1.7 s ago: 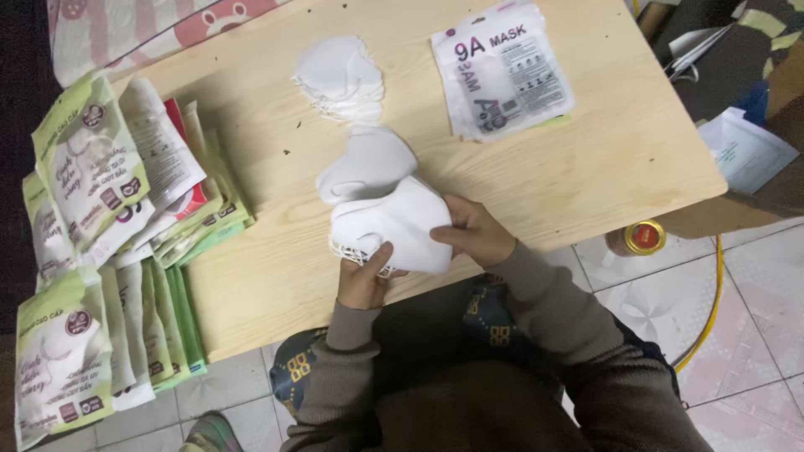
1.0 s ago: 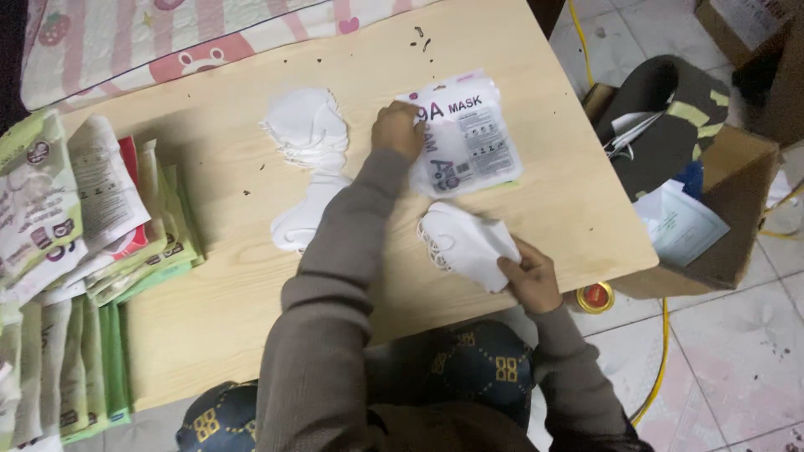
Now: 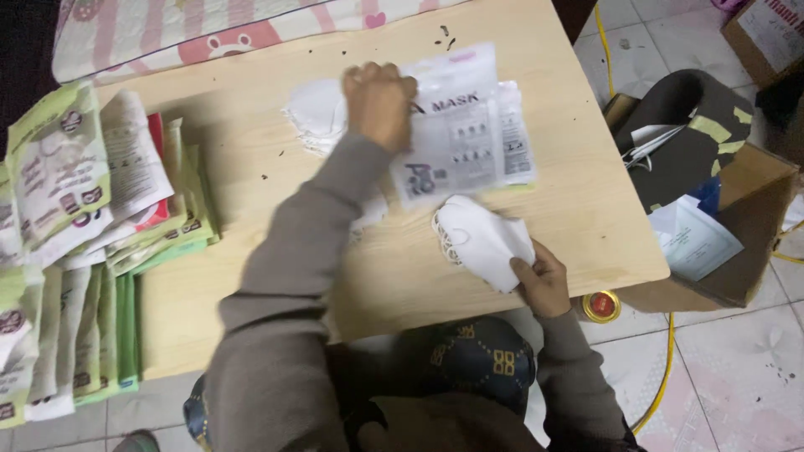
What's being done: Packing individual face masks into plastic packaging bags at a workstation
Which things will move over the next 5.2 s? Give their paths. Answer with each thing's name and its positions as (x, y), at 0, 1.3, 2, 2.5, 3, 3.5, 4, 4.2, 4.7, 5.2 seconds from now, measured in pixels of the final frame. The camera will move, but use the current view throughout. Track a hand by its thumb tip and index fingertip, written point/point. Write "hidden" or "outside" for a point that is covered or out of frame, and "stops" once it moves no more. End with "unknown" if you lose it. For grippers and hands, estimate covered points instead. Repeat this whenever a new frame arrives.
stack of white face masks: (485, 244) (396, 280) (377, 312) (361, 300) (330, 290) (313, 283) hidden hidden hidden hidden
purple-lettered 9A mask bag: (442, 126) (273, 298) (273, 288) (293, 295) (301, 294) (311, 295) (314, 299) (290, 308) (254, 342) (215, 323)
left hand: (403, 125)/(413, 106) (347, 309)/(329, 281) (316, 300)/(316, 301) (333, 309)/(331, 310) (334, 313)/(331, 316) (344, 322)/(342, 321) (334, 273)/(330, 258) (334, 273)/(323, 246) (276, 309)/(269, 289) (116, 335)/(72, 332)
right hand: (515, 259)/(519, 235) (428, 299)/(432, 276) (407, 317)/(396, 289) (377, 312)/(379, 284) (368, 315)/(371, 308) (353, 306)/(351, 306) (359, 276)/(396, 236) (346, 271)/(350, 263) (308, 297)/(298, 288) (232, 329)/(242, 303)

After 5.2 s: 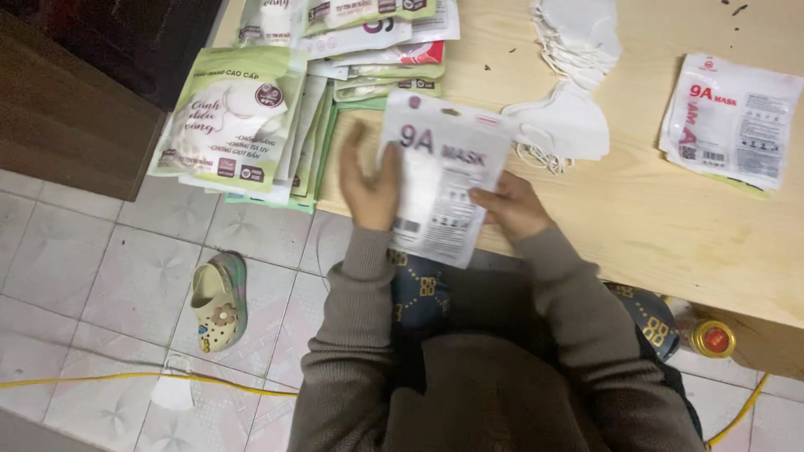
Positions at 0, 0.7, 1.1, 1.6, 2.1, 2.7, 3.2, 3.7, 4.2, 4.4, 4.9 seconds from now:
purple-lettered 9A mask bag: (440, 180) (373, 169) stops
bunch of white face masks: (560, 124) (560, 124) (560, 118) (549, 152) (512, 149) (490, 128) (518, 162) (488, 136) (482, 117) (501, 138) (514, 154)
white face mask: hidden hidden hidden (595, 93) (571, 113) (589, 126) (542, 158) hidden hidden hidden hidden
white face mask: hidden hidden hidden hidden hidden hidden (580, 98) (568, 118) (591, 124) (561, 156) hidden
left hand: (396, 145)/(362, 124) (460, 185)/(463, 171) (518, 119)/(521, 109) (555, 134)/(541, 106) (501, 122)/(507, 112) (478, 109)/(485, 100) (519, 131)/(529, 129) (465, 115)/(474, 109) (470, 102)/(478, 94) (502, 115)/(512, 113) (509, 126)/(518, 128)
right hand: (464, 191)/(468, 172) (500, 144)/(508, 129) (573, 139)/(616, 113) (570, 150)/(576, 134) (571, 127)/(611, 101) (620, 117)/(627, 109) (554, 137)/(557, 130) (566, 130)/(615, 95) (621, 112)/(635, 102) (583, 127)/(592, 116) (577, 109)/(585, 100)

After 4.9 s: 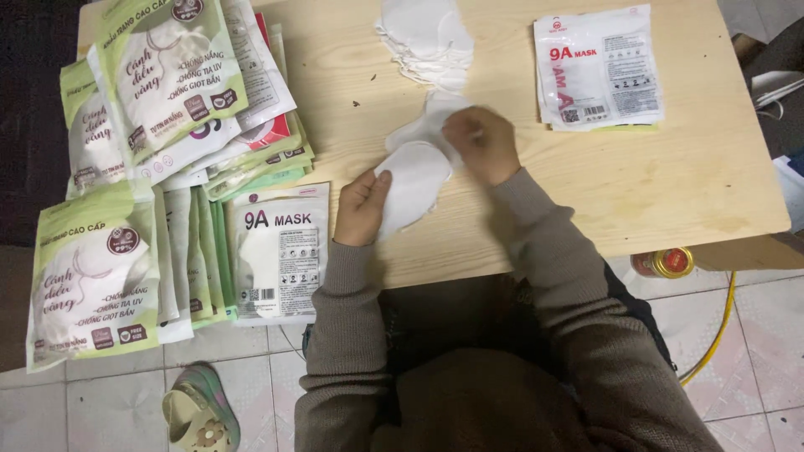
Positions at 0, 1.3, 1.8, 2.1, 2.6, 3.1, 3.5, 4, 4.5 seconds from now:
bunch of white face masks: (410, 185) (404, 186) (395, 178) (374, 174) (370, 173) (374, 175) (395, 185) (368, 174) (365, 173)
white face mask: (430, 123) (424, 190) hidden hidden hidden hidden hidden hidden hidden
white face mask: hidden (441, 119) (441, 119) (443, 124) (457, 119) (443, 199) (406, 191) hidden hidden
left hand: (384, 171)/(395, 168) (370, 170)/(379, 162) (367, 167)/(379, 162) (340, 164)/(346, 154) (342, 166)/(350, 156) (350, 169)/(353, 155) (362, 172)/(374, 167) (339, 169)/(342, 154) (340, 170)/(341, 155)
right hand: (444, 128)/(448, 116) (435, 161)/(436, 150) (447, 124)/(449, 113) (455, 135)/(484, 92) (488, 99)/(495, 94) (445, 155)/(444, 145) (414, 161)/(415, 152) (450, 138)/(476, 98) (465, 117)/(476, 95)

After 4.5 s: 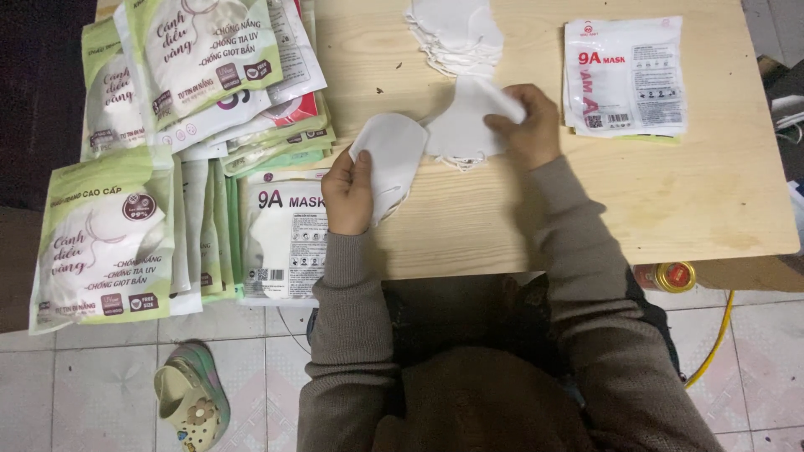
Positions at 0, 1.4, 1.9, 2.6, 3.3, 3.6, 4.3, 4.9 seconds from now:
bunch of white face masks: (387, 161) (413, 174) (427, 182) (406, 167) (404, 165) (395, 162) (427, 181) (426, 180)
white face mask: (472, 118) (466, 170) (430, 184) hidden hidden hidden hidden hidden
white face mask: hidden hidden (468, 106) (467, 115) (477, 113) (496, 114) (436, 179) (439, 180)
left hand: (362, 155)/(364, 141) (391, 154)/(402, 148) (400, 161)/(405, 151) (375, 152)/(379, 140) (373, 151)/(377, 139) (372, 151)/(376, 138) (399, 157)/(405, 149) (398, 156)/(404, 147)
right hand: (489, 114)/(503, 92) (483, 134)/(487, 125) (449, 139)/(447, 137) (481, 126)/(503, 91) (517, 94)/(513, 84) (540, 90)/(543, 77) (454, 142)/(451, 132) (463, 136)/(458, 128)

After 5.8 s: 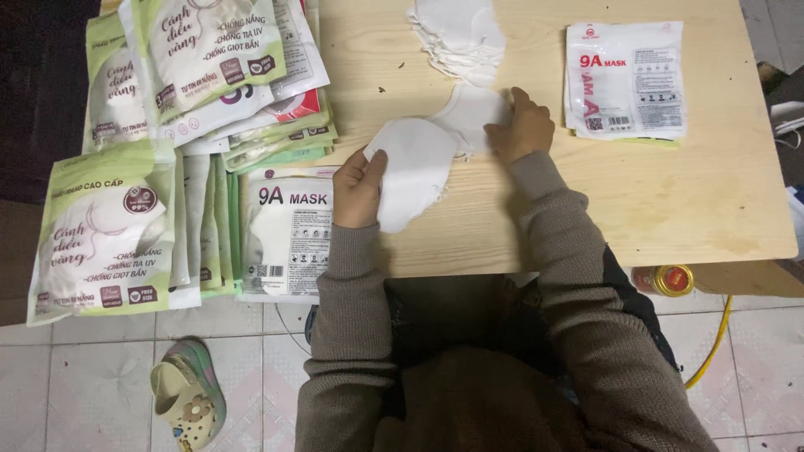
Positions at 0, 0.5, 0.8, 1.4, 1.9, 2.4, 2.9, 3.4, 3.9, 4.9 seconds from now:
bunch of white face masks: (411, 169) (408, 168) (408, 170) (422, 179) (421, 176) (415, 175) (413, 176) (436, 178) (444, 182) (427, 169)
white face mask: (474, 116) (487, 101) (488, 134) (436, 178) hidden hidden hidden hidden hidden hidden
white face mask: hidden hidden hidden (465, 106) (465, 106) (468, 118) (509, 104) (441, 186) hidden hidden
left hand: (379, 155)/(381, 145) (379, 154)/(384, 143) (380, 154)/(382, 142) (387, 156)/(392, 145) (390, 156)/(393, 144) (380, 164)/(369, 134) (384, 166)/(392, 150) (395, 148)/(413, 151) (402, 158)/(413, 160) (396, 152)/(403, 147)
right hand: (491, 128)/(515, 92) (528, 92)/(526, 91) (501, 120)/(505, 112) (455, 147)/(453, 141) (468, 120)/(465, 111) (482, 131)/(499, 119) (540, 96)/(548, 75) (457, 155)/(465, 139) (468, 158)/(473, 147) (464, 81)/(467, 52)

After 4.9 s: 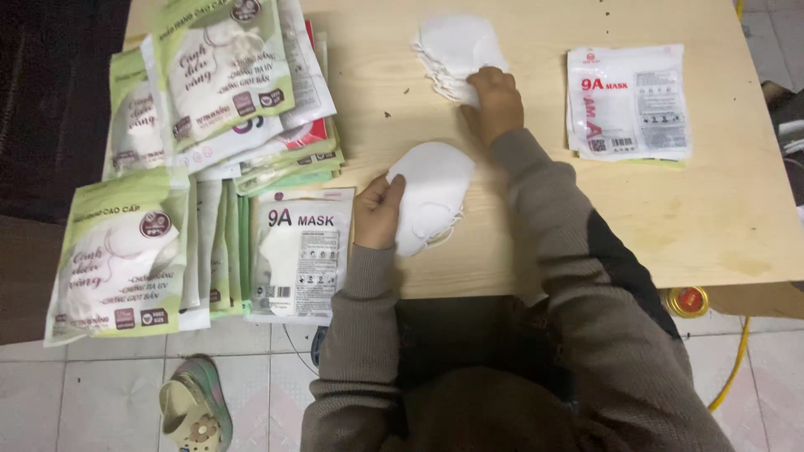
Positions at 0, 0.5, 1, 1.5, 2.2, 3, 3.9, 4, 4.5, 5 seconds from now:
bunch of white face masks: (430, 193) (424, 184) (414, 186) (419, 185) (423, 190) (451, 198) (443, 211) (443, 209) (436, 209) (449, 210)
pile of white face masks: (461, 55) (459, 45) (492, 111) stops
white face mask: hidden hidden (446, 50) (447, 41) outside (464, 200) hidden hidden hidden hidden
white face mask: hidden hidden hidden hidden hidden (502, 124) (493, 137) (492, 134) (534, 134) (460, 203)
left hand: (399, 178)/(406, 173) (393, 171)/(399, 163) (380, 169)/(387, 169) (385, 173)/(391, 164) (395, 176)/(402, 175) (406, 175)/(421, 183) (418, 189)/(417, 179) (417, 188)/(412, 173) (408, 188)/(412, 179) (406, 185)/(421, 182)
right hand: (466, 107)/(468, 80) (492, 85)/(475, 63) (515, 126)/(519, 141) (432, 79)/(446, 72) (487, 4)/outside (449, 223)/(450, 201) (483, 131)/(507, 89) (500, 124)/(510, 91) (567, 98)/(584, 83) (487, 163)/(492, 156)

